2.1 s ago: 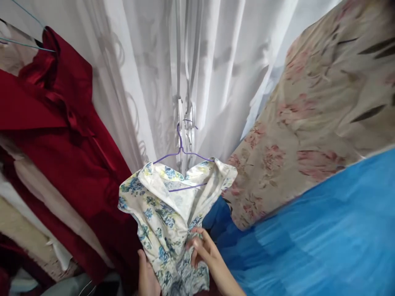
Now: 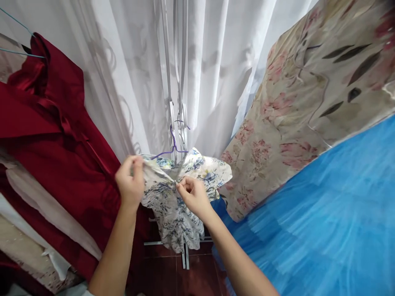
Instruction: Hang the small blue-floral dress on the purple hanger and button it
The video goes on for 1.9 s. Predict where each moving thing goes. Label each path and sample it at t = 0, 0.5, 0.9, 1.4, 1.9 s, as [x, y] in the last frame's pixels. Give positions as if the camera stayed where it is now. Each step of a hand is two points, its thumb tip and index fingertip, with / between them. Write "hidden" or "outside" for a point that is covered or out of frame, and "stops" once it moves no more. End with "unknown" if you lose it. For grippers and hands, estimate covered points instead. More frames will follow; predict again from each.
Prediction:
small white dress with blue floral print: [179, 197] [192, 212] [200, 254] [213, 221] [172, 201]
right hand: [176, 187]/[182, 192] [177, 224]/[177, 216] [199, 233]/[199, 236] [222, 162]/[220, 162] [203, 165]/[195, 162]

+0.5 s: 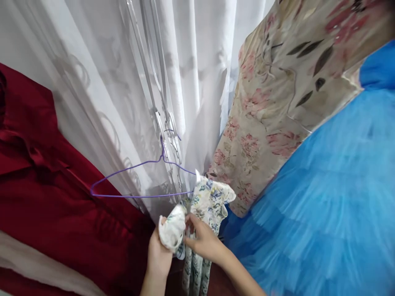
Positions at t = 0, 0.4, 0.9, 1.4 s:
small white dress with blue floral print: [199, 222] [217, 269] [224, 229] [176, 216]
right hand: [186, 239]/[185, 230] [212, 245]/[212, 248] [219, 164]/[217, 164] [202, 172]/[193, 169]

